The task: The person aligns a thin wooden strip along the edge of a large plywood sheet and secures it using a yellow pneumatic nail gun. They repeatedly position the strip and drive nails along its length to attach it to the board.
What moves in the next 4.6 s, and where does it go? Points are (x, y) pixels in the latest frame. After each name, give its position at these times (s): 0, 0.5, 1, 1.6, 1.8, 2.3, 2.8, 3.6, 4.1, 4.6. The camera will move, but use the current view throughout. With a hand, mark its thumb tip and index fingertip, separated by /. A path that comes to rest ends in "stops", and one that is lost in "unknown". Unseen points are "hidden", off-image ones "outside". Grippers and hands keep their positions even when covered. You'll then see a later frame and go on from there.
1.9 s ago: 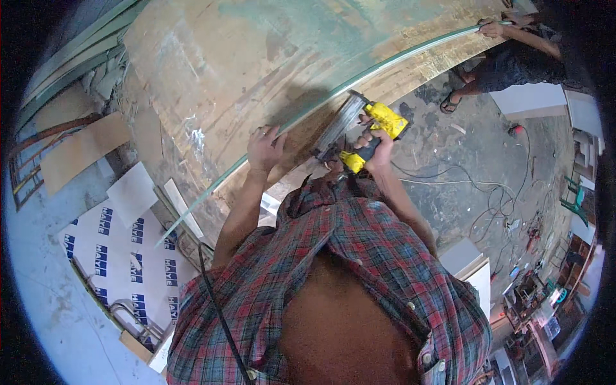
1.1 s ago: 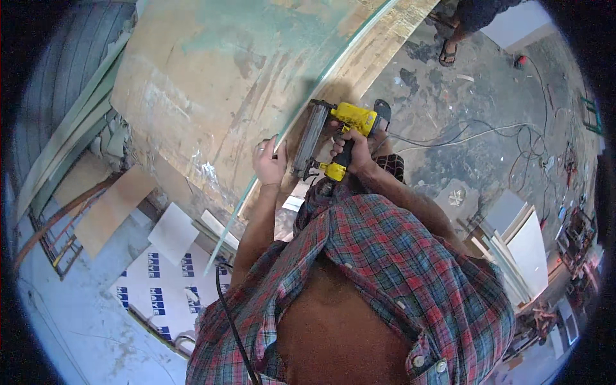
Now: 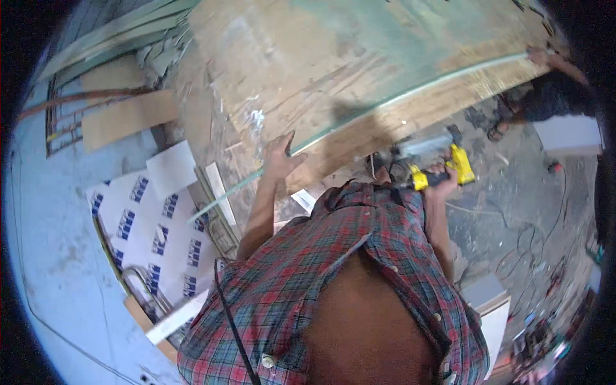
yellow pneumatic nail gun: (440, 167) (431, 193) (406, 236) (366, 221) (332, 208) (299, 192) (292, 193) (305, 184) (330, 175) (337, 168)
long thin green and white wooden strip: (371, 110) (355, 118) (353, 118) (348, 120) (344, 121) (342, 122) (345, 121) (350, 119) (366, 115) (370, 105)
left hand: (305, 153)/(295, 132) (275, 174)/(268, 163) (276, 166)/(272, 157) (276, 165)/(273, 156) (274, 166)/(272, 156) (277, 163)/(275, 156) (278, 163)/(276, 156) (274, 165)/(274, 158) (284, 158)/(282, 148) (306, 145)/(301, 140)
right hand: (448, 166)/(446, 158) (442, 197)/(443, 183) (414, 243)/(419, 226) (368, 224)/(369, 207) (332, 210)/(332, 197) (300, 192)/(298, 181) (293, 196)/(292, 186) (305, 186)/(305, 178) (332, 174)/(332, 165) (340, 168)/(337, 160)

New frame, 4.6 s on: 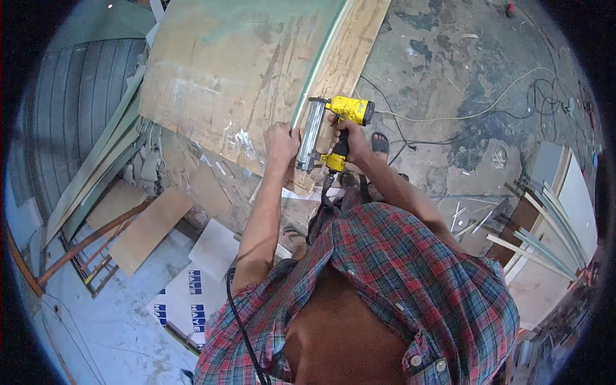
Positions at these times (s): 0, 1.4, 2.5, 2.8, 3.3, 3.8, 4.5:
yellow pneumatic nail gun: (337, 127) (396, 125) (313, 191) (311, 191) (310, 190) (342, 190) (433, 249)
long thin green and white wooden strip: (321, 58) (319, 64) (307, 102) (305, 102) (309, 92) (312, 80) (335, 18)
left hand: (297, 129)/(291, 129) (282, 157)/(270, 143) (279, 187)/(281, 178) (276, 184)/(282, 183) (276, 182)/(281, 182) (274, 184)/(278, 183) (266, 158)/(257, 146)
right hand: (339, 125)/(332, 121) (402, 122)/(398, 120) (314, 192)/(307, 183) (313, 193)/(306, 185) (310, 194)/(303, 184) (350, 191)/(346, 188) (450, 255)/(447, 250)

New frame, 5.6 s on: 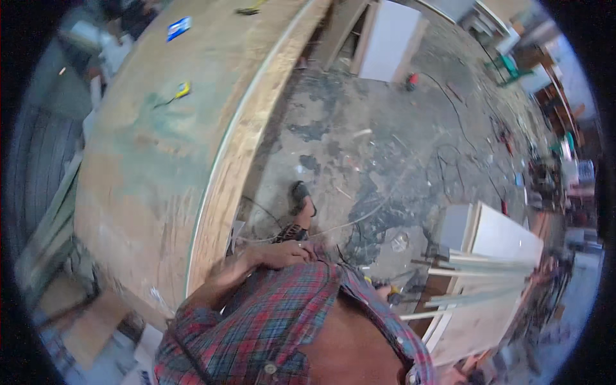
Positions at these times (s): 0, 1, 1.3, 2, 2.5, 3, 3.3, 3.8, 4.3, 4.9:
yellow pneumatic nail gun: (387, 291) (386, 151) (410, 122) hidden hidden hidden hidden hidden hidden hidden
left hand: (305, 264)/(308, 266) (293, 140)/(297, 142) (340, 81)/(337, 90) (367, 49)/(366, 56) (338, 26)/(339, 37) (340, 13)/(349, 25) (347, 10)/(351, 19) (328, 10)/(330, 19) (307, 27)/(304, 32) (308, 38)/(304, 44)
right hand: (387, 281)/(383, 281) (396, 170)/(391, 169) (408, 140)/(404, 140) unknown

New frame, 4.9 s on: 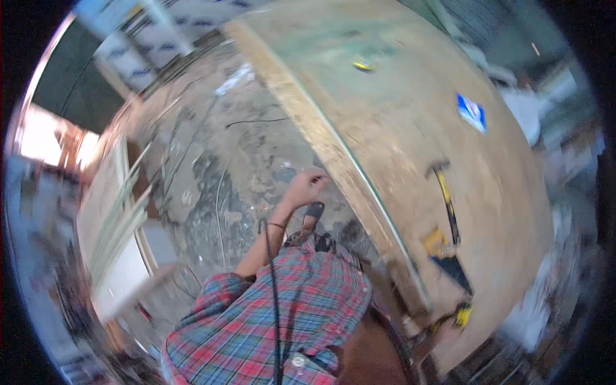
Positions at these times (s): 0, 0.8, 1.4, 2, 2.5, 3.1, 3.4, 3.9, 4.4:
long thin green and white wooden strip: (326, 125) (328, 145) (318, 142) (308, 133) (317, 120) (305, 106) (306, 106) (298, 114) (313, 142)
claw hammer with yellow and black handle: (448, 200) (448, 200) (448, 200) (448, 200) (448, 200) (444, 192) (443, 199) (413, 279) (407, 310)
left hand: (324, 181)/(324, 177) (377, 227)/(391, 218) (371, 222)/(381, 215) (348, 202)/(359, 191) (388, 233)/(391, 228) (398, 249)/(400, 246) stops

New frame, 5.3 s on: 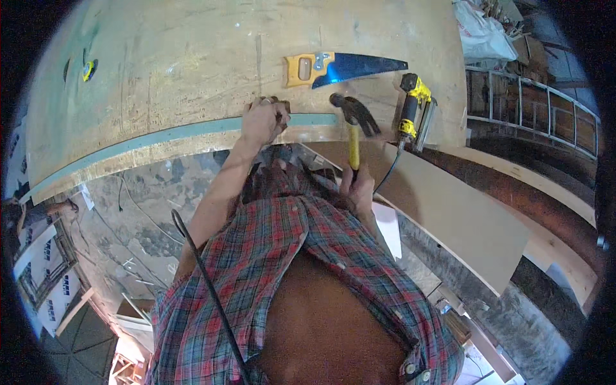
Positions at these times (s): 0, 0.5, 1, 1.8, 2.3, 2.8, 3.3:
yellow pneumatic nail gun: (415, 108) (415, 108) (415, 108) (415, 108) (415, 108) (420, 107) (409, 168)
long thin green and white wooden strip: (149, 140) (147, 142) (166, 138) (192, 125) (198, 120) (186, 125) (173, 131)
claw hammer with yellow and black handle: (353, 142) (343, 146) (377, 151) (381, 123) (386, 48) (387, 56) (387, 56)
left hand: (283, 123)/(282, 118) (282, 121)/(281, 117) (275, 128)/(282, 109) (275, 109)/(281, 95) (274, 115)/(283, 95) (270, 121)/(280, 101) (272, 118)/(277, 102)
right hand: (346, 167)/(349, 167) (339, 167)/(345, 172) (361, 163)/(356, 167) (365, 138)/(368, 133) (378, 58)/(382, 47) (393, 100)/(416, 103) (390, 161)/(392, 155)

